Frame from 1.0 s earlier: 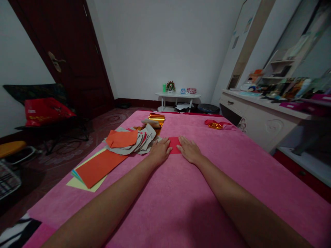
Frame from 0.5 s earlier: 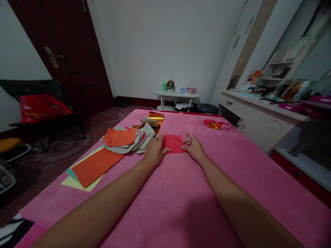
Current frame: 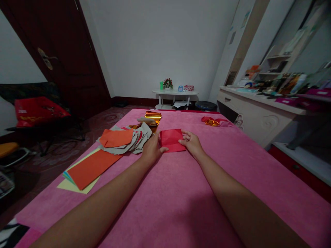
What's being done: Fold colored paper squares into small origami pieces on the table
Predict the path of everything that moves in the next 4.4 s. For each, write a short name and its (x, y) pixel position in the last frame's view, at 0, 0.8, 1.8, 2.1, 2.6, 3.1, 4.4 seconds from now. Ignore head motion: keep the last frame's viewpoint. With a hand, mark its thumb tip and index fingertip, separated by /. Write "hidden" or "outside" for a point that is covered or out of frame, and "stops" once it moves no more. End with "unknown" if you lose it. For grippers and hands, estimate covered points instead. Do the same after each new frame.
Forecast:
red paper square: (172, 140) (172, 142) (178, 142) (180, 139) (179, 135) (174, 129) (174, 145)
left hand: (168, 149)/(162, 131) (162, 136)/(156, 126) (169, 145)/(166, 146) (166, 144)/(166, 140) (165, 138)/(165, 133) (168, 139)/(169, 134) (180, 165)/(178, 153)
right hand: (179, 141)/(180, 131) (179, 140)/(179, 144) (184, 137)/(184, 139) (188, 134)/(189, 135) (187, 135)/(187, 132) (181, 138)/(183, 131) (187, 150)/(179, 150)

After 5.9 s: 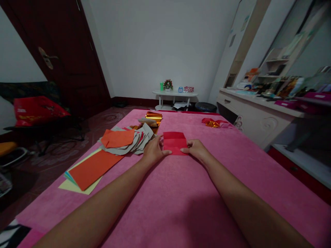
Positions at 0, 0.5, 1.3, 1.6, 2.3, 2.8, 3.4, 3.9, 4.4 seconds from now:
red paper square: (175, 143) (177, 139) (173, 140) (173, 140) (182, 135) (179, 141) (175, 146) (171, 149) (178, 145)
left hand: (172, 152)/(165, 136) (172, 142)/(168, 145) (168, 141)/(165, 148) (167, 140)/(160, 149) (163, 138)/(162, 147) (170, 140)/(172, 144) (168, 140)/(171, 143) (164, 136)/(158, 147) (153, 128)/(153, 140)
right hand: (180, 150)/(183, 148) (178, 144)/(178, 139) (180, 141)/(185, 147) (180, 141)/(186, 148) (189, 140)/(193, 141) (188, 136)/(187, 140) (177, 138)/(174, 138) (175, 140)/(174, 144) (184, 136)/(186, 142)

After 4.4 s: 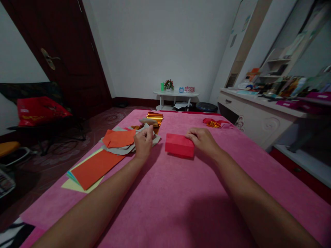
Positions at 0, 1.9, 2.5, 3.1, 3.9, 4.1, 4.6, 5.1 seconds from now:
red paper square: (179, 145) (171, 141) (173, 139) (173, 143) (173, 143) (174, 144) (174, 141) (174, 139)
left hand: (155, 128)/(154, 140) (166, 135)/(167, 131) (167, 138)/(167, 132) (171, 142)/(169, 134) (170, 140)/(169, 138) (170, 141)/(169, 139) (169, 139)/(169, 137) (168, 140)/(170, 140)
right hand: (185, 136)/(187, 142) (183, 131)/(185, 132) (182, 137)/(181, 132) (179, 143)/(176, 135) (178, 140)/(175, 136) (179, 138)/(176, 138) stops

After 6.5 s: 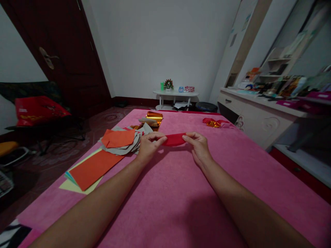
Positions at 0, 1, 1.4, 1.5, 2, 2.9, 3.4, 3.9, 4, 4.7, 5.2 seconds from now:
red paper square: (175, 140) (175, 139) (174, 142) (173, 143) (172, 147) (172, 146) (173, 145) (172, 153) (171, 153) (175, 147) (172, 148)
left hand: (166, 138)/(166, 139) (165, 137)/(162, 138) (168, 138)/(169, 140) (169, 138)/(169, 141) (172, 141)/(173, 144) (169, 141)/(168, 143) (166, 141)/(167, 143) (169, 142)/(169, 144) (169, 142)/(169, 144) (165, 138)/(165, 139) (176, 145)/(168, 145)
right hand: (183, 136)/(186, 135) (186, 135)/(190, 132) (182, 137)/(186, 133) (180, 138)/(182, 133) (174, 142)/(174, 145) (177, 143)/(176, 145) (181, 142)/(179, 145) (181, 144)/(177, 145) (180, 144)/(175, 145) (178, 140)/(176, 143) (174, 143)/(171, 147)

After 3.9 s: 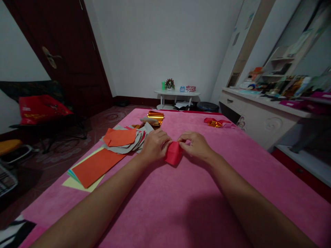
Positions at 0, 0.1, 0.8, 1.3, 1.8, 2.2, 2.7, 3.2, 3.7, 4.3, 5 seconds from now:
red paper square: (173, 152) (172, 152) (176, 146) (174, 147) (176, 143) (177, 144) (173, 127) (177, 136) (169, 145) (172, 142) (174, 139)
left hand: (171, 141)/(170, 143) (171, 141)/(171, 144) (167, 137)/(167, 139) (178, 144)/(169, 144) (169, 139)/(165, 141) (168, 139)/(165, 141) (160, 133)/(162, 132) (162, 131)/(166, 127) (168, 136)/(168, 137) (170, 141)/(169, 137) (172, 138)/(170, 133)
right hand: (183, 143)/(179, 144) (182, 144)/(176, 144) (179, 139)/(178, 142) (176, 142)/(173, 147) (181, 139)/(179, 142) (183, 140)/(184, 144) (189, 125)/(188, 136) (183, 133)/(182, 135) (175, 141)/(171, 142) (180, 137)/(177, 136) (187, 134)/(185, 135)

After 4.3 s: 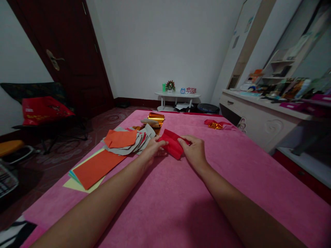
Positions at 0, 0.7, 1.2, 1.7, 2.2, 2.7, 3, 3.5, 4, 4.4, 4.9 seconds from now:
left hand: (170, 143)/(169, 139) (172, 140)/(170, 135) (171, 140)/(167, 128) (167, 136)/(164, 131) (167, 135)/(162, 133) (165, 136)/(159, 129) (161, 134)/(156, 128) (164, 135)/(159, 130) (167, 135)/(165, 132) (166, 136)/(164, 132) (171, 141)/(165, 131)
right hand: (180, 139)/(177, 138) (187, 136)/(185, 137) (182, 145)/(178, 142) (185, 137)/(181, 137) (182, 140)/(181, 137) (179, 143)/(179, 138) (177, 145)/(176, 141) (175, 145)/(172, 142) (181, 138)/(178, 139) (178, 141)/(177, 138) (182, 136)/(179, 137)

